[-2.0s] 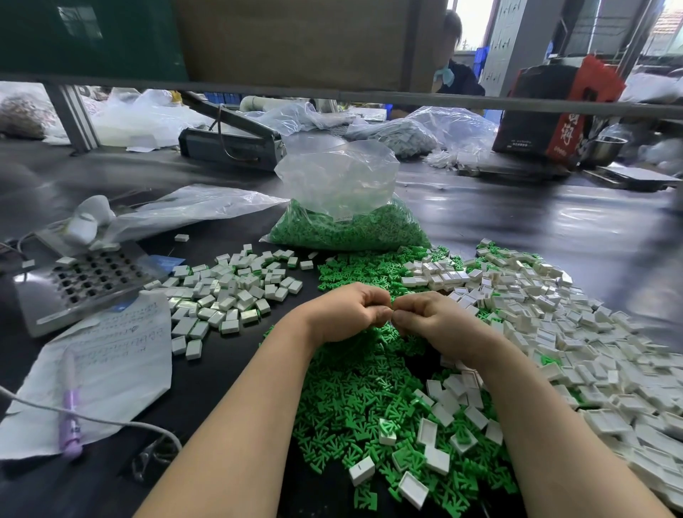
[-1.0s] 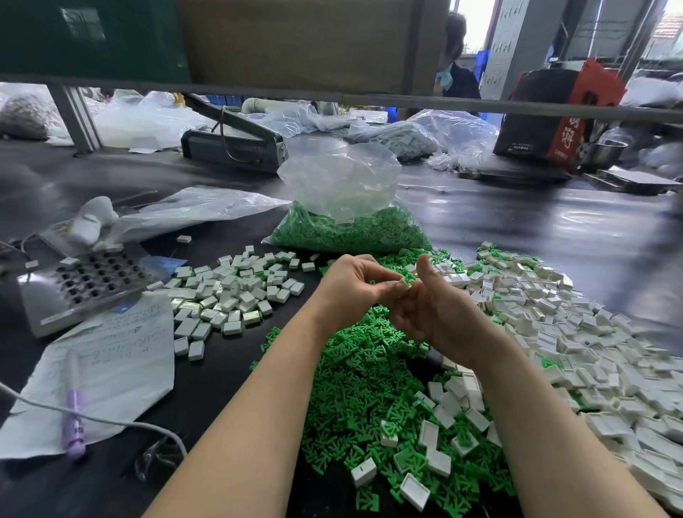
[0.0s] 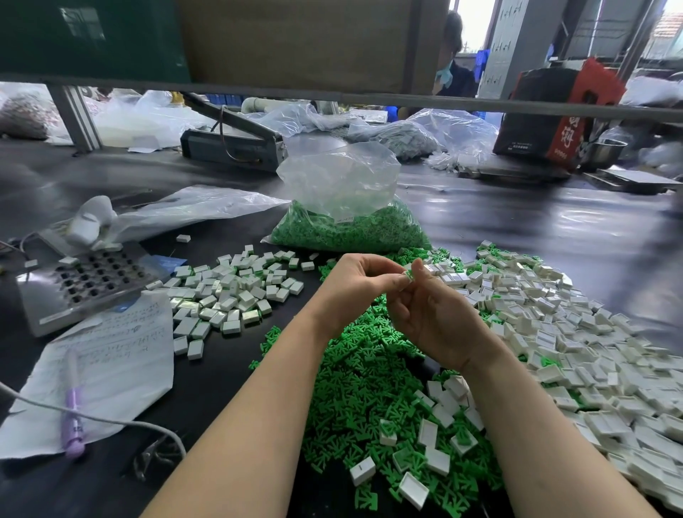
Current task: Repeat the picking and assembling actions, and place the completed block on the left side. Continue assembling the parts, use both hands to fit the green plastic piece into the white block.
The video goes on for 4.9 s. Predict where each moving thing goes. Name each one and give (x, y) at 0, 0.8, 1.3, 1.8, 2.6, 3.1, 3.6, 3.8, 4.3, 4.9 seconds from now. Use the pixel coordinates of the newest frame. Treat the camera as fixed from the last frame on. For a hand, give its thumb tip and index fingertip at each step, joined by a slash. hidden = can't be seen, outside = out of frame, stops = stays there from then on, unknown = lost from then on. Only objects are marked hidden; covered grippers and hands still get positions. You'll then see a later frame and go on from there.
small white plastic block: (409, 273) (411, 273) hidden hidden hidden (293, 285) stops
small white plastic block: hidden hidden hidden hidden hidden (409, 283) (392, 270) (393, 267) stops
small green plastic piece: hidden hidden hidden hidden hidden hidden hidden (387, 325) (400, 277) (406, 257)
left hand: (405, 278)/(410, 278) (405, 283)/(406, 289) (409, 280)/(405, 288) (356, 274)/(354, 282) (295, 271)/(288, 273) (396, 297)/(394, 289) (399, 277)/(397, 267) (400, 276)/(399, 265) (392, 264)/(396, 261) (395, 265)/(396, 263)
right hand: (410, 261)/(390, 289) (401, 274)/(377, 275) (401, 274)/(379, 273) (413, 266)/(402, 288) (415, 296)/(421, 294) (410, 288)/(412, 285) (380, 330)/(373, 312) (385, 321)/(381, 318) (397, 288)/(401, 286) (412, 265)/(408, 258)

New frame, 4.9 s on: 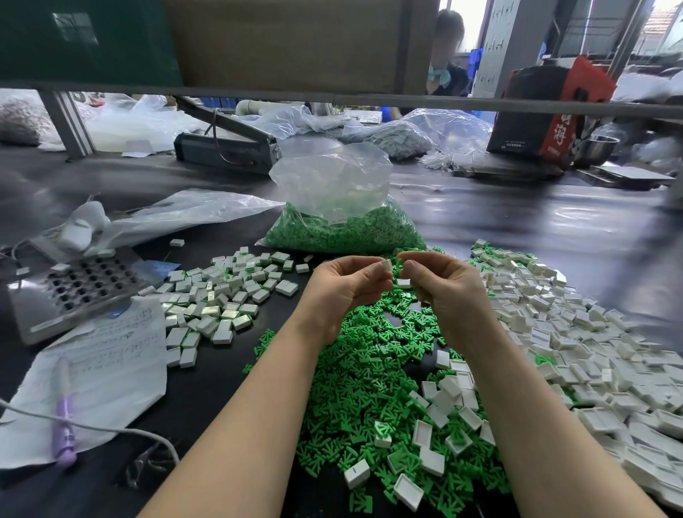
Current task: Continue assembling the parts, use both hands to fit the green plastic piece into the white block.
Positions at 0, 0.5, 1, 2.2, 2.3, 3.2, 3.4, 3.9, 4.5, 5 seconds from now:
small white plastic block: (387, 265) (390, 268) (393, 271) (388, 279) (388, 282) (387, 292) (387, 292) (387, 295) (388, 279) (397, 271)
small green plastic piece: (399, 257) (408, 259) (403, 263) (392, 279) (391, 282) (390, 290) (390, 290) (389, 292) (394, 281) (398, 272)
left hand: (388, 266)/(389, 264) (393, 270)/(393, 269) (396, 271)/(394, 273) (388, 279)/(388, 278) (387, 280)/(386, 281) (387, 291)/(383, 305) (388, 292)/(388, 306) (387, 294)/(387, 308) (391, 281)/(395, 281) (392, 274)/(399, 275)
right hand: (405, 265)/(401, 258) (408, 266)/(404, 252) (405, 261)/(406, 262) (396, 279)/(396, 296) (395, 284)/(397, 306) (390, 297)/(398, 317) (389, 298)/(398, 319) (384, 299)/(394, 321) (409, 261)/(378, 304) (399, 265)/(384, 290)

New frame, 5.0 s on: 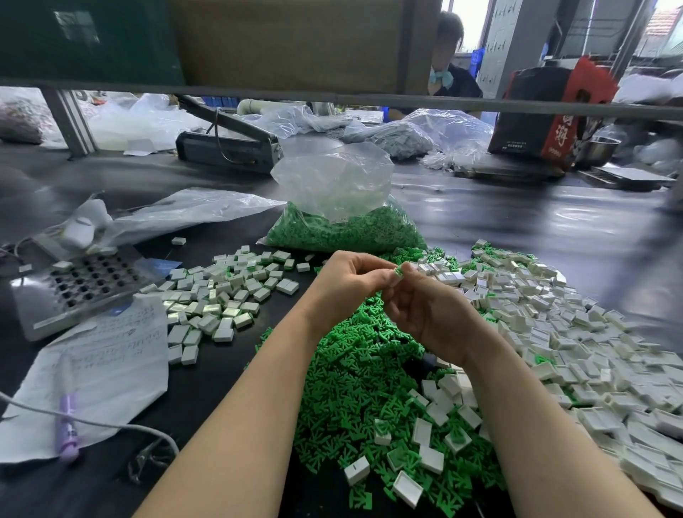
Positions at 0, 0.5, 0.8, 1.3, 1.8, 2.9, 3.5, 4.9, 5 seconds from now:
left hand: (393, 273)/(400, 274) (395, 275)/(402, 286) (400, 274)/(403, 288) (392, 271)/(396, 287) (270, 276)/(261, 278) (380, 292)/(380, 290) (391, 280)/(388, 273) (393, 264)/(384, 265) (396, 266)/(388, 266)
right hand: (400, 264)/(385, 289) (391, 269)/(377, 291) (391, 278)/(377, 289) (387, 265)/(379, 288) (430, 281)/(433, 285) (432, 296)/(435, 289) (381, 318)/(379, 299) (411, 259)/(413, 258) (409, 260)/(411, 258)

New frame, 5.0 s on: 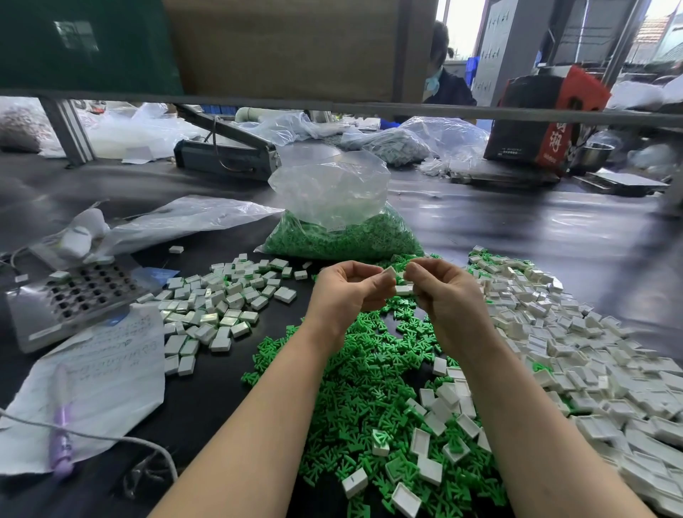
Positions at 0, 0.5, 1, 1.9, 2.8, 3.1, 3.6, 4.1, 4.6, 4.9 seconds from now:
small white plastic block: (390, 271) (392, 278) (392, 288) (389, 299) (392, 292) (398, 286) (399, 279) hidden hidden hidden
small green plastic piece: (406, 265) (397, 276) (395, 286) (392, 297) (394, 288) (396, 286) (400, 281) hidden hidden hidden
left hand: (393, 274)/(384, 274) (391, 280)/(386, 280) (390, 285)/(386, 290) (388, 296)/(384, 314) (387, 290)/(393, 290) (394, 285)/(396, 278) (395, 281)/(401, 288) (397, 284)/(395, 295) stops
right hand: (406, 268)/(408, 266) (398, 275)/(403, 277) (398, 289)/(399, 309) (390, 301)/(400, 322) (402, 273)/(391, 311) (404, 270)/(377, 304) (403, 269)/(384, 292) (391, 280)/(378, 302) (385, 285)/(376, 298) (389, 274)/(374, 298)

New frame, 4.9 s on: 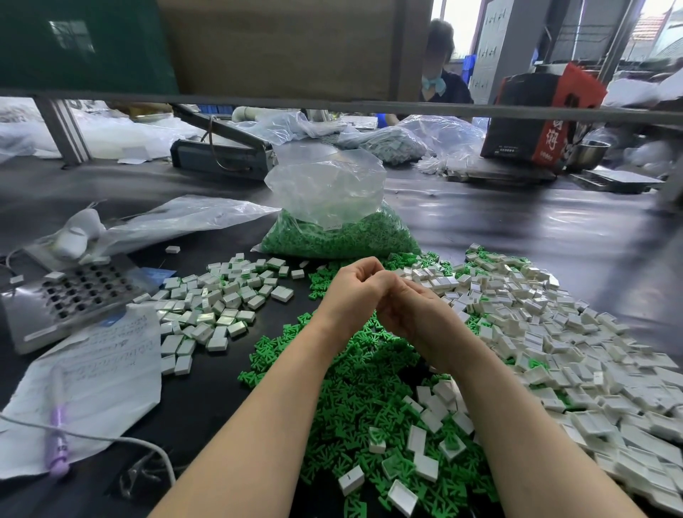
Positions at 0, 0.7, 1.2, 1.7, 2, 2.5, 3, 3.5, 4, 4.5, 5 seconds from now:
small white plastic block: hidden hidden hidden hidden hidden (419, 286) (382, 270) (371, 267) (381, 269) (381, 262) (379, 263)
left hand: (394, 281)/(389, 290) (278, 290)/(265, 292) (317, 279)/(311, 281) (373, 298)/(374, 300) (368, 295)/(378, 301) (380, 296)/(387, 296) (390, 275)/(386, 269) (380, 274)/(374, 270) (388, 273)/(377, 272) (385, 271)/(383, 258) (385, 267)/(379, 265)
right hand: (385, 273)/(370, 296) (435, 278)/(437, 286) (448, 303)/(447, 306) (445, 302)/(453, 310) (446, 297)/(452, 308) (416, 286)/(420, 289) (388, 302)/(385, 285) (377, 330)/(380, 321) (398, 276)/(395, 270) (402, 266)/(402, 266) (404, 271)/(396, 265)

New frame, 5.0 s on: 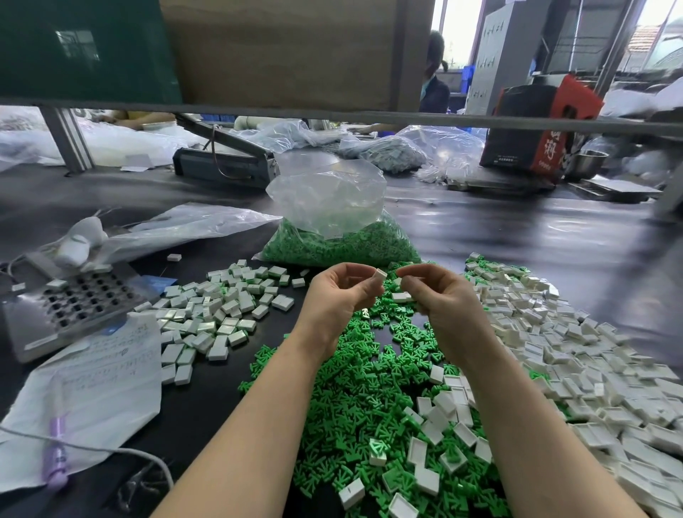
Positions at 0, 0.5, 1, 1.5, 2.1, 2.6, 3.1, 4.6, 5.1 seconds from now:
small white plastic block: (380, 273) (386, 279) (392, 283) (389, 281) (384, 287) (387, 296) (385, 303) (382, 317) (385, 300)
small green plastic piece: (398, 278) (405, 274) (402, 273) (395, 277) (390, 287) (390, 295) (387, 303) hidden (387, 300)
left hand: (386, 277)/(380, 275) (387, 282)/(385, 281) (397, 288)/(391, 288) (393, 286)/(389, 286) (383, 288)/(386, 285) (384, 291)/(386, 291) (379, 298)/(378, 316) (380, 312)/(378, 327) (379, 303)/(384, 298)
right hand: (405, 281)/(397, 275) (410, 271)/(404, 263) (404, 267)/(403, 268) (401, 273)/(400, 273) (391, 287)/(393, 303) (391, 295)/(391, 317) (388, 305)/(392, 324) (382, 317)/(396, 337) (388, 293)/(390, 322)

